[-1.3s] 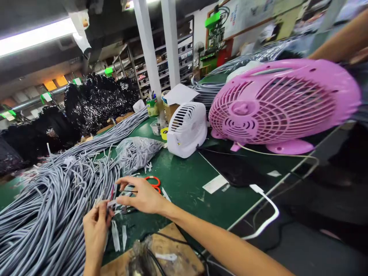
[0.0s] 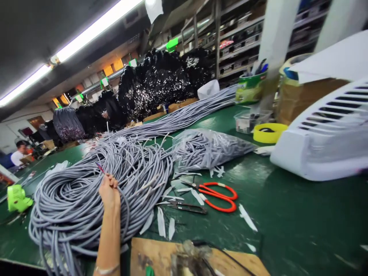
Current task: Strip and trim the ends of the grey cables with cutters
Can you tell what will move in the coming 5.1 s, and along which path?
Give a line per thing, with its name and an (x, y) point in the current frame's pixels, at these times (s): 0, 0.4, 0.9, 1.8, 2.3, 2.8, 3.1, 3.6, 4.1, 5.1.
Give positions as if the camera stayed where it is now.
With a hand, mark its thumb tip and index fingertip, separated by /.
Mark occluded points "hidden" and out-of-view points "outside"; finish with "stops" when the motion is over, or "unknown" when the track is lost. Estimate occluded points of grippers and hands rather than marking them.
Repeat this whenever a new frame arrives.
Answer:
red-handled scissors: (214, 195) (214, 195) (214, 195) (214, 195) (214, 195) (212, 194) (204, 187) (190, 176) (181, 193) (182, 197)
grey cable: (107, 178) (151, 183) (157, 192) (158, 194) (156, 189) (148, 189) (153, 194) (150, 187) (158, 193) (160, 199)
left hand: (129, 171)/(129, 179) (153, 183)/(153, 180) (153, 184)/(155, 193) (156, 183)/(158, 190) (167, 191)/(166, 185) (159, 187)/(150, 184) (166, 196)/(154, 186) (154, 188)/(156, 191) (159, 192)/(166, 201) (161, 198)/(170, 206)
right hand: (165, 230)/(184, 261) (178, 211)/(169, 203) (158, 179)/(178, 196) (163, 187)/(164, 193) (189, 186)/(188, 184) (213, 194)/(203, 191) (211, 190)/(204, 185) (175, 180)/(187, 179) (173, 194)/(183, 197) (176, 191)/(189, 199)

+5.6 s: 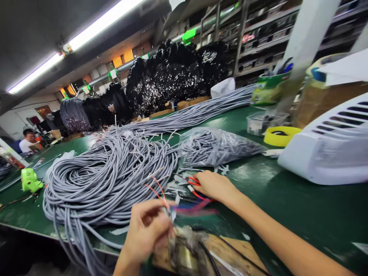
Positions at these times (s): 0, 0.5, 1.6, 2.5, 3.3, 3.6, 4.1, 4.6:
red-handled scissors: (195, 186) (202, 182) stops
grey cable: hidden hidden (57, 162) (152, 186) (121, 254) (167, 182) (159, 180) (153, 179)
black thread snips: hidden (185, 199) (207, 202) stops
right hand: (196, 183)/(198, 186) (187, 200)/(183, 200) (199, 188)/(194, 190) (210, 179)/(207, 177) (198, 176)/(197, 176) (176, 169)/(173, 169) (161, 164)/(164, 173) (161, 175)/(161, 183)

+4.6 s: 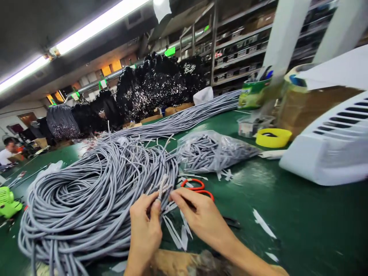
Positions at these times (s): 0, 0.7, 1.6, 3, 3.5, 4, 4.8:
grey cable: (160, 195) (166, 202) (164, 201) (168, 207) (162, 201) (162, 204) (165, 201)
thin black blade tool: (190, 204) (188, 211) (193, 214) (190, 221) (188, 211) stops
left hand: (156, 200)/(163, 195) (162, 205)/(168, 201) (162, 205)/(168, 205) (160, 206)/(167, 207) (156, 199)/(162, 202) (157, 203)/(164, 203) (161, 203)/(166, 204)
right hand: (170, 190)/(169, 200) (170, 199)/(170, 216) (176, 201)/(174, 209) (172, 214)/(171, 229) (170, 197)/(171, 214) (171, 229)/(168, 240) (170, 198)/(170, 210)

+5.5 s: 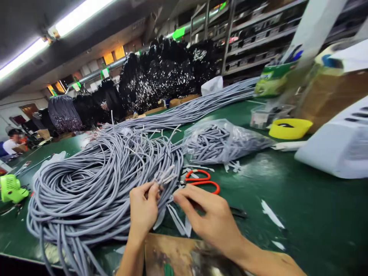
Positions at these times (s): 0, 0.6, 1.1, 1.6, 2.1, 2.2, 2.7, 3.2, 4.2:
grey cable: (159, 186) (163, 186) (164, 187) (167, 192) (166, 187) (170, 189) (166, 189) (170, 191) (168, 188)
thin black blade tool: (197, 207) (189, 196) (188, 195) (193, 204) (186, 186) (188, 182) (194, 197) (197, 200) hidden
left hand: (156, 182)/(163, 193) (165, 184)/(167, 194) (165, 184)/(167, 192) (163, 188)/(165, 190) (168, 190)/(168, 191) (173, 194)/(174, 197) (166, 190)/(167, 189) (166, 193)/(170, 195) (159, 190)/(165, 194)
right hand: (176, 198)/(175, 213) (169, 185)/(168, 199) (168, 185)/(171, 201) (172, 199)/(171, 214) (166, 182)/(169, 183) (169, 180)/(171, 187) (175, 187)/(176, 202) (176, 188)/(178, 204) (181, 190)/(178, 196)

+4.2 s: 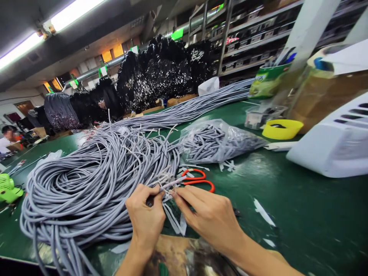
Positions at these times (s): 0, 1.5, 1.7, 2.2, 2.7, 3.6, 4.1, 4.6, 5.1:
grey cable: (165, 189) (164, 195) (164, 194) (161, 184) (152, 188) (164, 196) (150, 190) (167, 193) (168, 191)
thin black blade tool: hidden (182, 189) (186, 185) (184, 184) (203, 177) (190, 207) (190, 209) hidden hidden
left hand: (156, 191)/(162, 195) (169, 195)/(148, 193) (172, 196)/(156, 189) (165, 186)/(156, 186) (157, 189)/(137, 192) (176, 204)/(163, 183) (145, 180)/(150, 191) (163, 197)/(165, 195) (162, 197)/(167, 193)
right hand: (177, 191)/(174, 197) (165, 193)/(158, 186) (165, 194)/(164, 180) (165, 187)/(170, 181) (181, 174)/(186, 175) (177, 195)/(166, 199) (175, 200)/(168, 209) (189, 179)/(180, 183) (182, 188)/(178, 194)

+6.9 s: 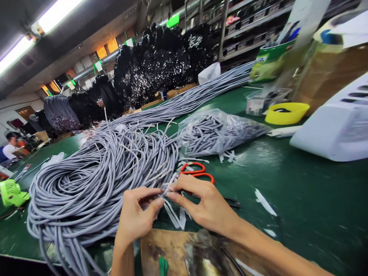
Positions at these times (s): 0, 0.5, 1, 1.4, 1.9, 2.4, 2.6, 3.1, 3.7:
grey cable: (164, 192) (163, 195) (150, 190) (145, 194) (142, 196) (146, 187) (161, 190) (155, 199) (173, 195)
thin black blade tool: hidden hidden hidden hidden hidden hidden hidden (201, 204) (215, 206)
left hand: (163, 199)/(168, 195) (163, 191)/(165, 191) (154, 184)/(155, 187) (131, 176)/(137, 185) (129, 175)/(132, 185) (154, 188)/(146, 181) (164, 188)/(161, 196) (132, 175)/(138, 184) (174, 196)/(183, 206)
right hand: (169, 189)/(171, 198) (173, 209)/(175, 219) (163, 213)/(173, 220) (155, 204)/(168, 197) (159, 191)/(164, 196) (170, 171)/(171, 177) (162, 180)/(165, 188) (175, 187)/(169, 192) (182, 184)/(188, 200)

